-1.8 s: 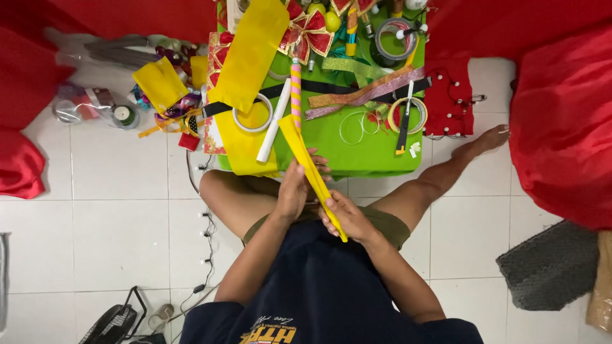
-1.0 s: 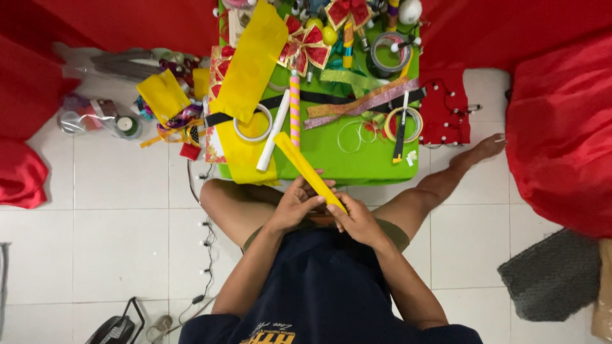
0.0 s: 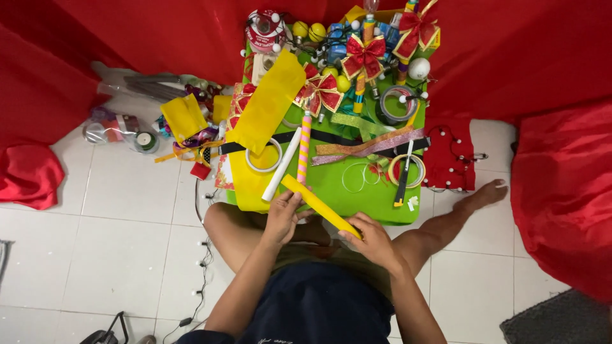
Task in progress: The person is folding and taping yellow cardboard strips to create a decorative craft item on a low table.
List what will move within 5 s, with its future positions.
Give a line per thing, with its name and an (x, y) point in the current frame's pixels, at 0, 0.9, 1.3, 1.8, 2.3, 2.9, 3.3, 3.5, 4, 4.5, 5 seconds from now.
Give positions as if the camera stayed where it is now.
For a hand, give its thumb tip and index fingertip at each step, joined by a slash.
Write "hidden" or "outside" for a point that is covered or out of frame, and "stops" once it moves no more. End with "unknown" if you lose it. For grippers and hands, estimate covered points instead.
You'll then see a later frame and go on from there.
folded yellow strip: (321, 206) (320, 204) (331, 201) (331, 194) stops
white tape roll: (264, 155) (264, 155) (264, 155) (264, 155) (264, 155) (264, 155) (259, 154) (259, 164) (314, 241) (322, 235) (324, 240)
left hand: (299, 193)/(304, 186) (276, 215)/(277, 208) (290, 221)/(293, 216) (344, 219)/(351, 215) (356, 221)/(364, 216) (265, 176)/(261, 166) (258, 168)/(259, 165) (250, 181)/(253, 174) (283, 244)/(294, 243) (305, 242)/(308, 222) (328, 267)/(316, 230)
right hand: (342, 232)/(342, 225) (347, 210)/(344, 200) (360, 221)/(361, 206) (383, 245)/(384, 235) (404, 188)/(409, 183) (357, 221)/(359, 214) (344, 230)/(344, 222) (343, 232)/(343, 225) (328, 247)/(330, 226) (335, 245)/(337, 234) (327, 275)/(348, 230)

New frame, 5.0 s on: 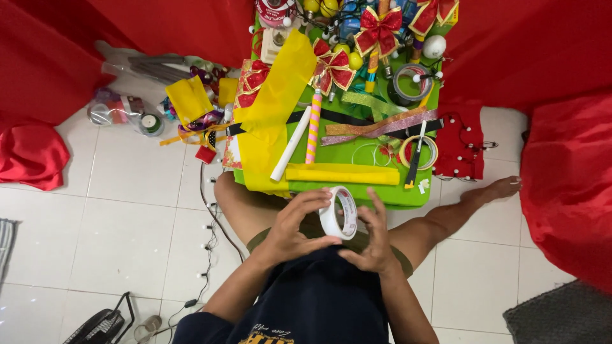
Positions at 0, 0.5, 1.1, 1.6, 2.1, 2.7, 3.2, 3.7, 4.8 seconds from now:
white tape roll: (338, 213) (352, 224) (352, 224) (351, 224) (349, 224) stops
left hand: (342, 241)/(331, 202) (336, 233)/(339, 219) (332, 226)/(331, 223) (331, 227)/(330, 224) (331, 225)/(330, 222) (332, 226)/(331, 224) (332, 223)/(330, 221) (329, 215)/(326, 214) (323, 212)/(326, 209)
right hand: (340, 252)/(362, 206) (370, 211)/(361, 194) (373, 214)/(364, 199) (371, 213)/(361, 197) (369, 214)/(359, 198) (368, 212)/(357, 198) (371, 211)/(361, 196) (371, 212)/(363, 197) (363, 207)/(351, 197)

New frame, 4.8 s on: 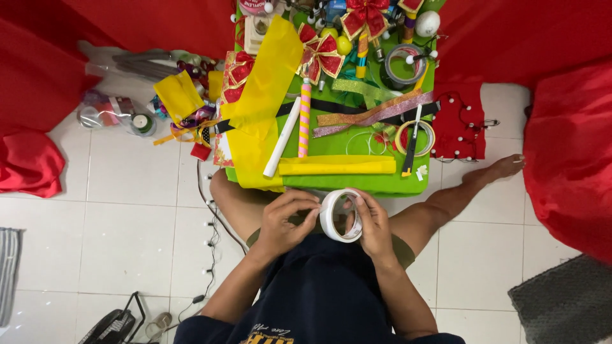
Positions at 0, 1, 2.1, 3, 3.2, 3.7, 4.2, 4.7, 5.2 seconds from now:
white tape roll: (342, 215) (331, 200) (295, 185) (302, 177) (307, 181) (308, 185) (308, 187) stops
black utility knife: (411, 145) (419, 141) (365, 195) (362, 222) (361, 216) (346, 217) (342, 215) stops
left hand: (318, 208)/(320, 205) (336, 221)/(329, 211) (293, 194)/(300, 212) (308, 196)/(316, 197) (316, 201)/(324, 199) (317, 208)/(330, 202) (316, 211)/(329, 201) stops
right hand: (360, 199)/(348, 189) (399, 160)/(411, 153) (365, 198)/(367, 175) (366, 225)/(363, 208) (371, 218)/(371, 205) (363, 216)/(358, 211) (356, 213)/(350, 208) stops

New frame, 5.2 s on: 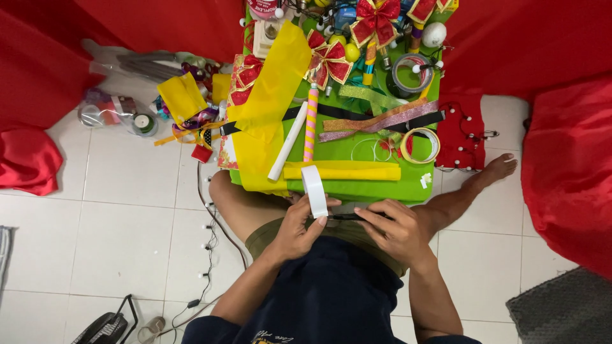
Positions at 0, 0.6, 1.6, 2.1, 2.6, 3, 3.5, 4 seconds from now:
white tape roll: (315, 192) (315, 193) (314, 191) (312, 189) (309, 189) (313, 191) (281, 179) (238, 153)
black utility knife: (348, 217) (348, 216) (346, 214) (346, 211) (346, 210) (347, 211) (418, 179) (410, 179)
small white tape piece: hidden hidden hidden hidden hidden (319, 209) (398, 162) (394, 161)
left hand: (324, 216)/(336, 204) (324, 215)/(336, 202) (324, 213)/(338, 198) (323, 209)/(336, 191) (319, 209)/(332, 193) (323, 211)/(336, 199) (295, 198)/(303, 192) (248, 170)/(244, 155)
right hand: (360, 217)/(354, 211) (360, 216)/(354, 210) (358, 214)/(353, 209) (359, 211)/(355, 207) (359, 211)/(355, 206) (356, 212)/(353, 207) (412, 181)/(418, 174) (405, 182)/(410, 174)

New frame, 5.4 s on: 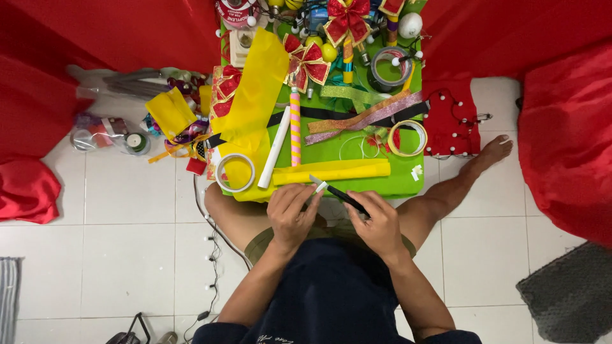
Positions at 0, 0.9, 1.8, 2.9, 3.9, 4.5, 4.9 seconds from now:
black utility knife: (343, 197) (404, 134) (406, 140) stops
small white tape piece: (320, 187) (285, 191) (324, 209) (359, 199) (363, 185) (339, 173) (336, 175)
left hand: (321, 189)/(316, 186) (285, 195)/(281, 191) (323, 212)/(320, 208) (320, 183)/(326, 178) (320, 193)/(330, 185) (325, 180)/(327, 173) (331, 176)/(331, 172)
right hand: (346, 203)/(346, 192) (403, 144)/(410, 136) (333, 214)/(331, 200) (363, 203)/(363, 195) (365, 189)/(368, 184) (345, 173)/(345, 171) (341, 173)/(341, 172)

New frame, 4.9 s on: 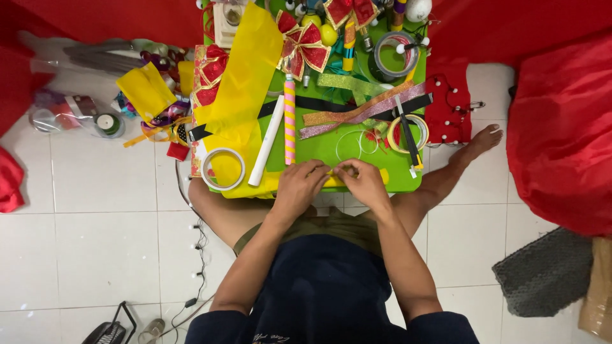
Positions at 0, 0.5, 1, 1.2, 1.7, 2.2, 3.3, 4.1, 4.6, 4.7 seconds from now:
left hand: (328, 175)/(328, 170) (326, 174)/(331, 177) (327, 177)/(330, 178) (326, 178)/(328, 178) (327, 183)/(329, 183) (322, 187)/(321, 181) (326, 187)/(326, 180) stops
right hand: (338, 170)/(337, 168) (339, 176)/(335, 175) (339, 179)/(336, 177) (344, 177)/(344, 169) (343, 185)/(336, 180) (342, 175)/(338, 172) (337, 176)/(335, 173) stops

